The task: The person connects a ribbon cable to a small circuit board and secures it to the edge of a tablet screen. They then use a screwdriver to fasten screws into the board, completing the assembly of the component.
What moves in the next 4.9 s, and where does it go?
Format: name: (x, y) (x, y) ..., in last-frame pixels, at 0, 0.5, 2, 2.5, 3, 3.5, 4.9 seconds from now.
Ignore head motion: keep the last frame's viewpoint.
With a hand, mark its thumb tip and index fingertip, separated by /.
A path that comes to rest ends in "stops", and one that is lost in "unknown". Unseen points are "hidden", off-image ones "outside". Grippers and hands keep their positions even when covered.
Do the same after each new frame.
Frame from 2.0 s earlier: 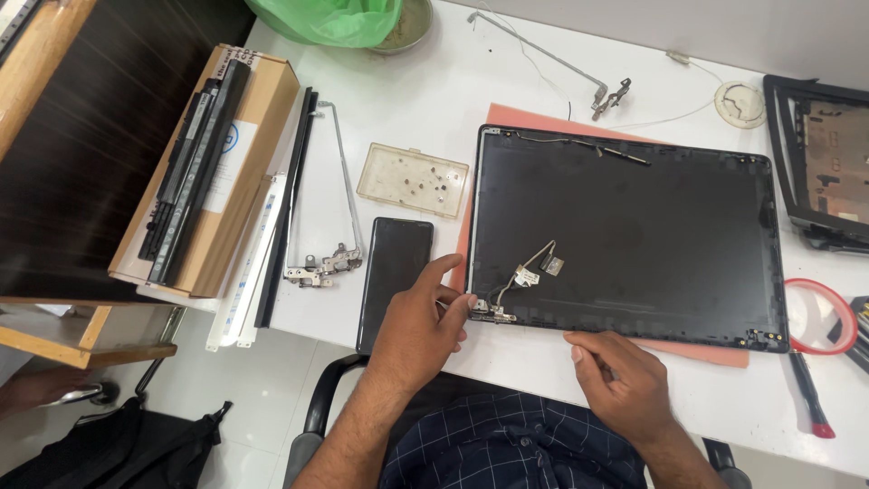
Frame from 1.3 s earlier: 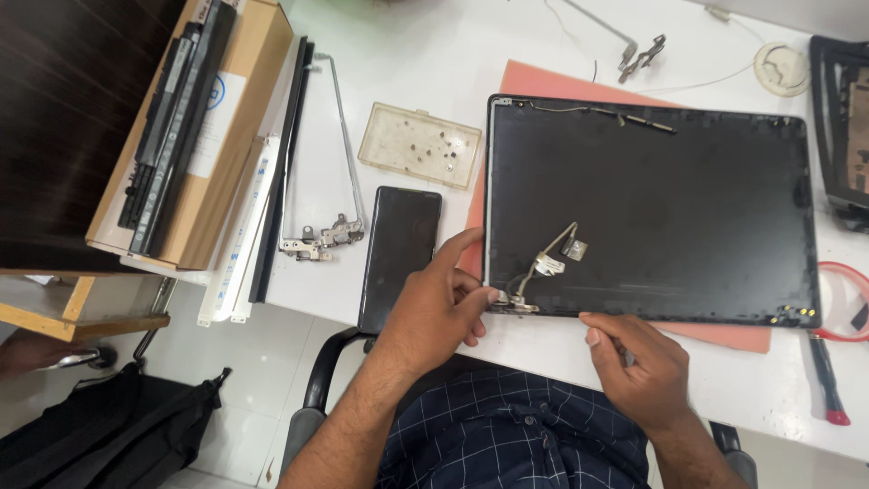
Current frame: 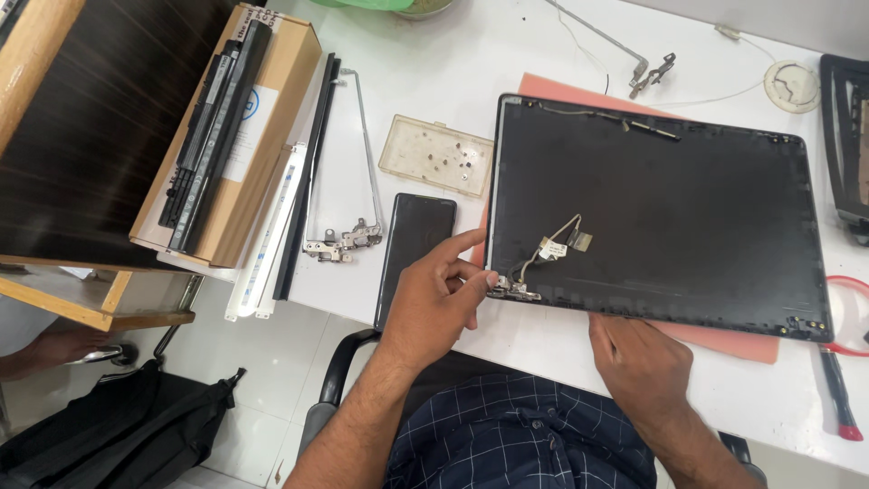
display ribbon cable with connector: (563, 231) (563, 231) (551, 262) (517, 243) (515, 257) (540, 253) (596, 281)
black laptop screen lid: (657, 217) (661, 244) (603, 235) (576, 225) (579, 234) (591, 235) (620, 259)
metal laptop hinge: (512, 288) (534, 343) (516, 321) (503, 308) (505, 312) (518, 308) (549, 338)
left hand: (493, 279)/(485, 232) (514, 338)/(491, 260) (497, 318)/(510, 310) (489, 302)/(495, 299) (497, 307)/(492, 304) (510, 302)/(504, 300) (522, 358)/(533, 320)
right hand: (594, 316)/(599, 320) (607, 373)/(609, 361) (552, 322)/(542, 325) (528, 314)/(527, 309) (535, 327)/(533, 323) (559, 331)/(550, 324) (562, 353)/(567, 342)

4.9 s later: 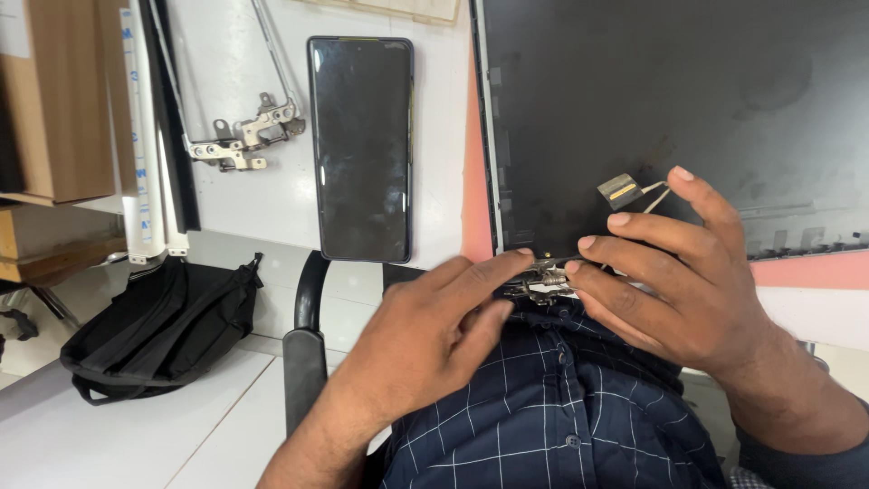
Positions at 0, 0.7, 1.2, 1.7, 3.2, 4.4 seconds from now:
display ribbon cable with connector: (638, 198) (619, 193) (605, 167) (590, 164) (640, 280) (632, 284)
black laptop screen lid: (686, 115) (673, 104) (627, 68) (620, 78) (727, 154) (722, 170)
metal laptop hinge: (546, 283) (539, 282) (530, 262) (525, 263) (574, 288) (570, 295)
left hand: (502, 315)/(521, 255) (514, 311)/(527, 260) (508, 290)/(512, 237) (503, 293)/(506, 236) (580, 309)/(559, 264) (576, 314)/(558, 271)
right hand: (568, 291)/(577, 279) (571, 296)/(576, 279) (559, 279)/(545, 236) (567, 253)/(533, 233) (647, 293)/(658, 304) (658, 300)/(643, 298)

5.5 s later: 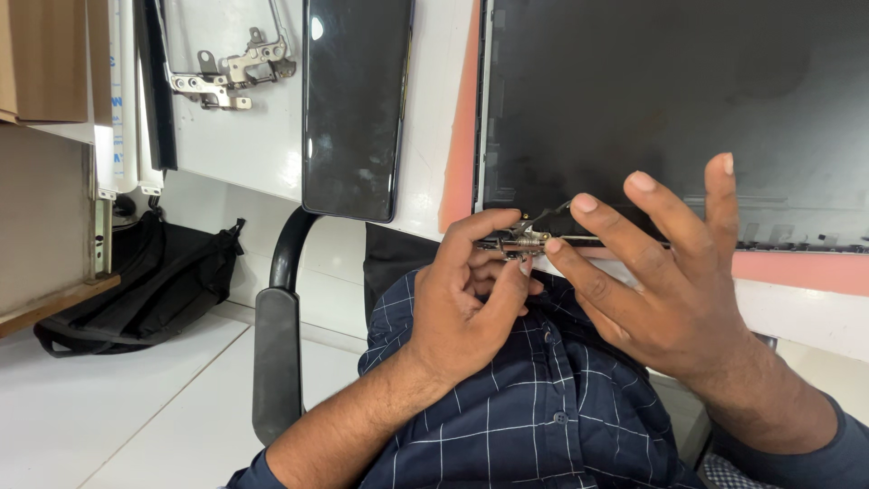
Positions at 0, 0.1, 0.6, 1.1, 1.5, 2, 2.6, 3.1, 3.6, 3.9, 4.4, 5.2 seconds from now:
display ribbon cable with connector: (577, 238) (578, 237) (582, 242) (576, 243) (574, 240) (564, 239) (581, 241) (616, 244) (634, 245) (632, 244) (643, 249) (588, 218)
flat metal strip with 3M tape: (115, 95) (115, 95) (115, 95) (115, 95) (115, 95) (115, 95) (115, 95) (115, 95) (115, 95) (115, 95) (115, 95) (155, 19)
black laptop screen lid: (679, 109) (681, 107) (708, 70) stops
left hand: (520, 267)/(512, 214) (524, 269)/(513, 213) (532, 302)/(550, 257) (541, 309)/(544, 246) (508, 325)/(549, 256) (524, 299)/(549, 253) (518, 311)/(555, 253) (578, 313)/(583, 248) (573, 309)/(598, 253) (589, 322)/(613, 265) (608, 364)/(615, 283) (48, 179)/(61, 184)
right hand: (563, 271)/(552, 259) (562, 276)/(554, 258) (562, 269)/(559, 265) (589, 251)/(586, 257) (597, 241)/(594, 254) (584, 254)/(576, 251) (626, 273)/(609, 248) (652, 257)/(646, 248) (657, 268)/(662, 243) (671, 275)/(649, 258) (659, 281)/(643, 254) (618, 258)/(600, 225)

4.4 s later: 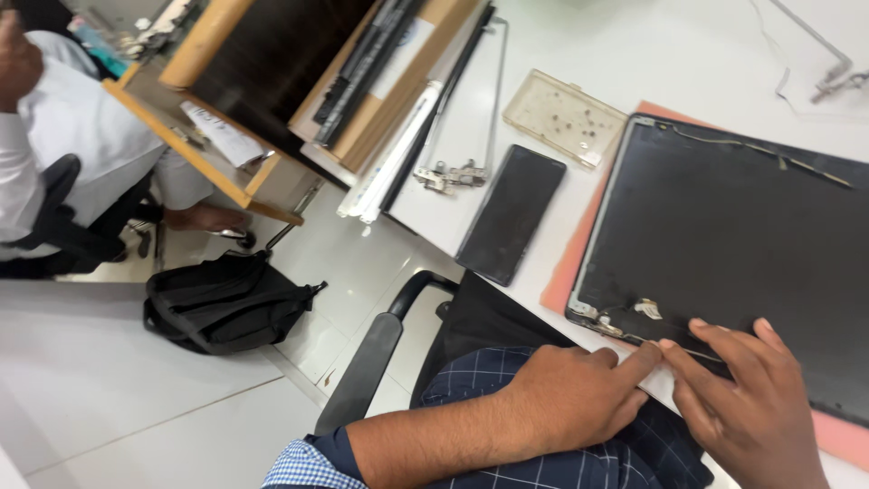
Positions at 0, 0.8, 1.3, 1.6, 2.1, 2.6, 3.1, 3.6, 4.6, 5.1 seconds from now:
display ribbon cable with connector: (672, 348) (630, 330) (623, 332) (626, 334) (629, 335) (626, 334) (646, 332) stops
flat metal strip with 3M tape: (396, 149) (366, 140) (363, 107) (381, 101) (371, 150) (370, 98) (653, 272) (839, 314) outside outside
left hand: (635, 402)/(649, 346) (340, 188)/(336, 193) (288, 165)/(306, 167) (299, 173)/(321, 172) (325, 193)/(322, 197) (335, 192)/(334, 189) (547, 348)/(566, 317) (571, 359)/(581, 331) (501, 267)/(511, 248) (525, 264)/(533, 242)
right hand: (683, 380)/(672, 349) (654, 359)/(644, 328) (645, 356)/(637, 329) (651, 361)/(642, 336) (656, 367)/(646, 343) (655, 363)/(643, 336) (650, 388)/(691, 325) (798, 356)/(865, 298) outside outside

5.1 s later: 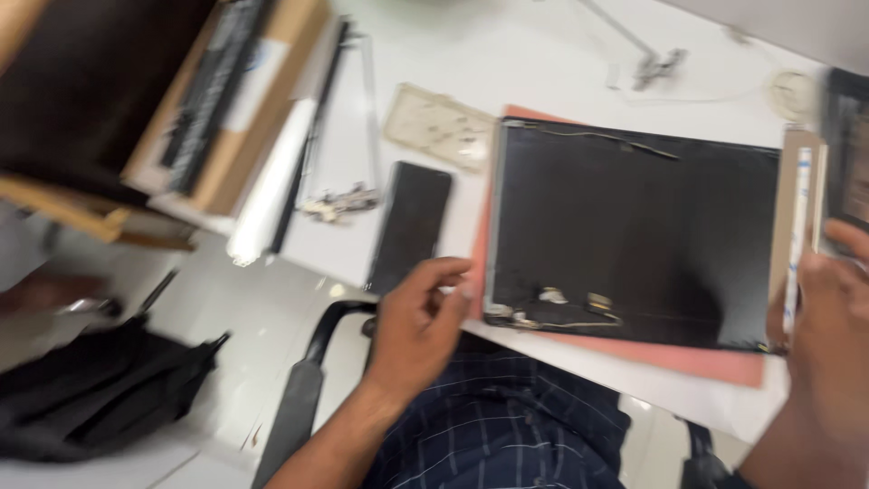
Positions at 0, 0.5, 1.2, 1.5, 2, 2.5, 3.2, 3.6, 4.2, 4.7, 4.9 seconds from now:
display ribbon cable with connector: (591, 322) (591, 322) (591, 322) (607, 323) (619, 318) (606, 314) (603, 320) (599, 320) (603, 323) (622, 321) (626, 321)
flat metal strip with 3M tape: (797, 234) (448, 231) (289, 152) (288, 192) stops
left hand: (470, 290)/(471, 265) (420, 277)/(417, 251) (302, 201)/(285, 185) (582, 414)/(577, 367) (592, 381)/(580, 331) (583, 367)/(579, 327) (571, 366)/(579, 330) (566, 346)/(580, 323) (559, 347)/(577, 326) (569, 354)/(600, 326) (575, 356)/(605, 326)
right hand: (805, 259)/(821, 232) (508, 337)/(510, 287) (685, 321)/(685, 309) (626, 348)/(623, 333) (631, 341)/(621, 323) (611, 335)/(617, 318) (610, 354)/(611, 328) (608, 347)/(606, 328) (627, 346)/(613, 326) (644, 342)/(643, 325) (645, 339)/(645, 325)

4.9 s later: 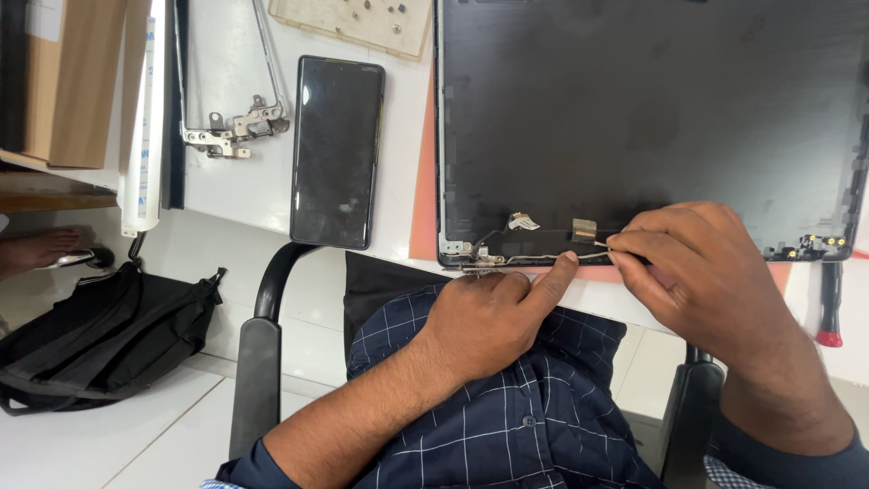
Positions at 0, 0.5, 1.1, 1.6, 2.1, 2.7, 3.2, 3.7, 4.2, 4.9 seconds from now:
display ribbon cable with connector: (587, 253) (580, 250) (582, 252) (588, 249) (587, 254) (578, 248) (570, 241) (570, 240) (556, 239) (550, 243)
black laptop screen lid: (652, 120) (652, 120) (652, 120) (652, 120) (658, 125) (657, 123) (638, 133) (629, 135) stops
left hand: (533, 290)/(566, 254) (564, 297)/(581, 257) (572, 292)/(586, 256) (572, 287)/(578, 254) (543, 283)/(547, 252) (504, 270)/(533, 241) (547, 279)/(578, 236) (549, 278)/(578, 239) (540, 277)/(570, 236) (540, 275)/(564, 240)
right hand: (618, 263)/(618, 247) (622, 273)/(613, 254) (632, 271)/(623, 256) (638, 269)/(626, 258) (641, 266)/(624, 255) (633, 262)/(613, 253) (628, 254)/(613, 244) (624, 247)/(615, 234) (568, 220)/(584, 198) (570, 219)/(580, 213)

